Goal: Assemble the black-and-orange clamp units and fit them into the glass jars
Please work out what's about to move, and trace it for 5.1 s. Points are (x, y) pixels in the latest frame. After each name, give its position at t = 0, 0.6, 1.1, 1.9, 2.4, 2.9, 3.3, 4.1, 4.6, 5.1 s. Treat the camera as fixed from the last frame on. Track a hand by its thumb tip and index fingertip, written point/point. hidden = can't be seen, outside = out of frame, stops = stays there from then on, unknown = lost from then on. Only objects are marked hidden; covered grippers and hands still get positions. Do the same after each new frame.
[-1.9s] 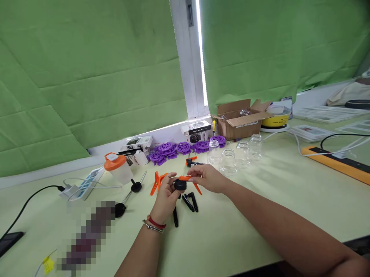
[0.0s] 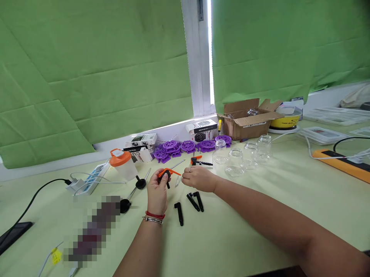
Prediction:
black round pump head with metal tube: (165, 177) (191, 187) (192, 188) (191, 187) (174, 177) (172, 177) (174, 177) (174, 176) (176, 176) (181, 178)
orange angled lever: (169, 171) (197, 182) (198, 184) (189, 182) (176, 170) (174, 170) (176, 170) (177, 170) (175, 168) (177, 169)
left hand: (167, 173)/(164, 169) (194, 187)/(193, 176) (196, 190)/(196, 178) (192, 186)/(193, 176) (171, 174)/(169, 170) (169, 174)/(169, 171) (172, 174)/(171, 171) (173, 175)/(174, 172) (176, 175)/(177, 173) (181, 177)/(184, 176)
right hand: (187, 180)/(186, 183) (196, 168)/(195, 167) (194, 172)/(193, 171) (194, 181)/(188, 184) (201, 167)/(194, 166) (195, 181)/(191, 183) (196, 181)/(193, 182) (196, 178)/(191, 177) (190, 179)/(193, 179) (191, 178)/(193, 179)

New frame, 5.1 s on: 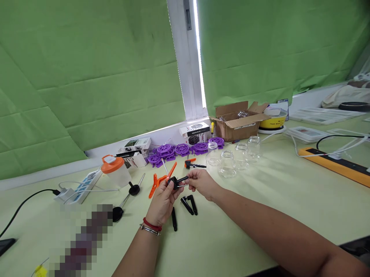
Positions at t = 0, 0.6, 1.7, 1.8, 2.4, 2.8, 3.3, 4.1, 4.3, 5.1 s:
black round pump head with metal tube: (173, 182) (166, 181) (164, 181) (163, 182) (164, 183) (164, 182) (168, 183) (167, 183) (166, 182) (160, 185)
orange angled lever: (170, 173) (163, 172) (161, 172) (160, 171) (162, 174) (161, 174) (167, 176) (167, 175) (166, 175) (162, 174)
black L-shaped nozzle: (193, 204) (193, 204) (193, 204) (193, 204) (193, 204) (193, 197) (190, 185) (185, 185) (184, 184) (178, 191)
left hand: (174, 181)/(176, 180) (165, 178)/(169, 180) (164, 178)/(167, 179) (163, 178)/(166, 179) (165, 178)/(167, 181) (164, 178)/(167, 180) (169, 179)/(171, 185) (169, 179)/(172, 183) (168, 179)/(171, 184) (161, 180)/(156, 175)
right hand: (184, 182)/(186, 182) (181, 186)/(183, 184) (183, 179)/(185, 181) (187, 183)/(188, 184) (193, 187)/(194, 189) (197, 201)/(199, 200) (192, 187)/(192, 187) (187, 186)/(183, 188) (187, 185)/(182, 185) (180, 194)/(176, 196)

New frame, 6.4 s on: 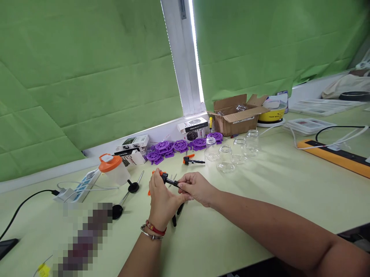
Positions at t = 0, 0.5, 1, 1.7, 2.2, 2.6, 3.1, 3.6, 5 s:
black round pump head with metal tube: (164, 178) (162, 181) (161, 182) (172, 179) (172, 180) (173, 181) (173, 181) (162, 179) (169, 191)
orange angled lever: (160, 173) (159, 173) (160, 174) (168, 175) hidden hidden hidden (160, 174) hidden
black L-shaped nozzle: (178, 185) (177, 187) (178, 185) (181, 186) (182, 190) (182, 190) (181, 190) (173, 190) (175, 204)
left hand: (186, 193)/(160, 168) (168, 178)/(164, 173) (167, 178)/(164, 174) (195, 196)/(171, 172) (189, 194)/(174, 174) (190, 195)/(173, 175) (190, 195)/(174, 174) (181, 192)/(164, 173) (183, 216)/(176, 190)
right hand: (176, 186)/(181, 186) (176, 188)/(181, 187) (178, 192)/(179, 186) (179, 190)/(182, 187) (177, 193)/(182, 188) (180, 195)/(183, 190) (176, 195)/(181, 189) (195, 184)/(190, 180) (181, 200)/(176, 200)

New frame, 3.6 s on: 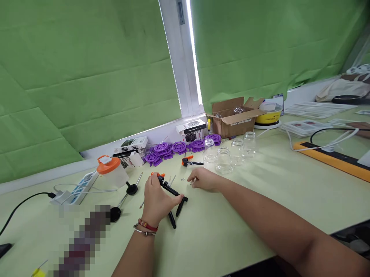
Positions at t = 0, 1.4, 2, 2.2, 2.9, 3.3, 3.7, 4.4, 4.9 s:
black round pump head with metal tube: (161, 181) (168, 193) (167, 192) (167, 189) (169, 184) (169, 183) (169, 183) (166, 182) (166, 182)
black L-shaped nozzle: (172, 192) (174, 205) (174, 203) (175, 200) (178, 195) stops
left hand: (180, 193)/(163, 174) (182, 217)/(175, 192) (183, 214)/(173, 187) (185, 208)/(171, 187) (181, 195)/(169, 178) (181, 193)/(169, 177) (181, 193)/(169, 177) (182, 195)/(167, 177) (183, 196)/(168, 180)
right hand: (193, 185)/(189, 182) (180, 201)/(175, 202) (178, 197)/(174, 202) (176, 196)/(173, 195) (173, 189)/(178, 188) (174, 187)/(177, 192) (175, 186)/(178, 190) (174, 185)/(179, 187) (176, 188)/(179, 187)

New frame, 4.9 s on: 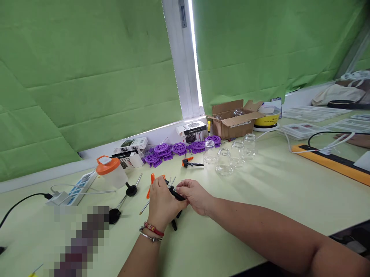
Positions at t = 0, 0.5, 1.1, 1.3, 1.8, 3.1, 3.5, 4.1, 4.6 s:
black round pump head with metal tube: (167, 183) (167, 183) (168, 183) (166, 183) (164, 181) (170, 169) stops
orange angled lever: hidden hidden hidden hidden (161, 176) (172, 166) stops
black L-shaped nozzle: (179, 196) (179, 196) (179, 196) (178, 196) (176, 195) (179, 169) (181, 169) (185, 170) (185, 170)
left hand: (184, 197)/(169, 180) (184, 197)/(169, 180) (185, 198)/(170, 179) (185, 199)/(169, 179) (184, 201)/(166, 175) (147, 183)/(137, 173) (145, 187)/(145, 183) (135, 191)/(131, 186) (135, 184)/(136, 184)
right hand: (177, 189)/(180, 188) (176, 189)/(180, 189) (177, 190)/(179, 191) (177, 189)/(178, 192) (175, 196)/(175, 193) (185, 170)/(183, 172) (185, 170)/(184, 172) (181, 193)/(179, 197) (185, 192)/(183, 194)

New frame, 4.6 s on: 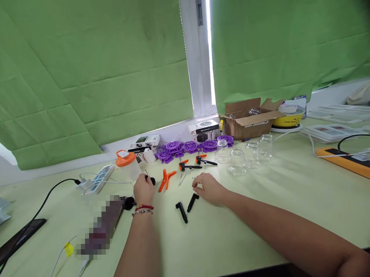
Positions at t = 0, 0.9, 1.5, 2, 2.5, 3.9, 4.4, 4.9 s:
black round pump head with metal tube: (151, 181) (204, 179) (195, 177) (198, 179) (182, 177) (191, 183) (168, 177) (161, 177)
orange angled lever: (168, 176) (168, 176) (195, 165) (196, 168) (213, 154) (194, 179) (172, 171) (167, 171)
left hand: (149, 176)/(150, 177) (161, 181)/(160, 181) (197, 181)/(197, 175) (195, 178)/(197, 179) (183, 174)/(183, 175) (194, 182)/(189, 168) (163, 170)/(168, 170) (157, 171)/(161, 170)
right hand: (196, 188)/(193, 189) (202, 174)/(201, 174) (201, 175)/(195, 176) (194, 181)/(191, 183) (212, 165)/(216, 159) (203, 186)/(199, 178) (197, 189)/(193, 182) (188, 183)/(184, 185)

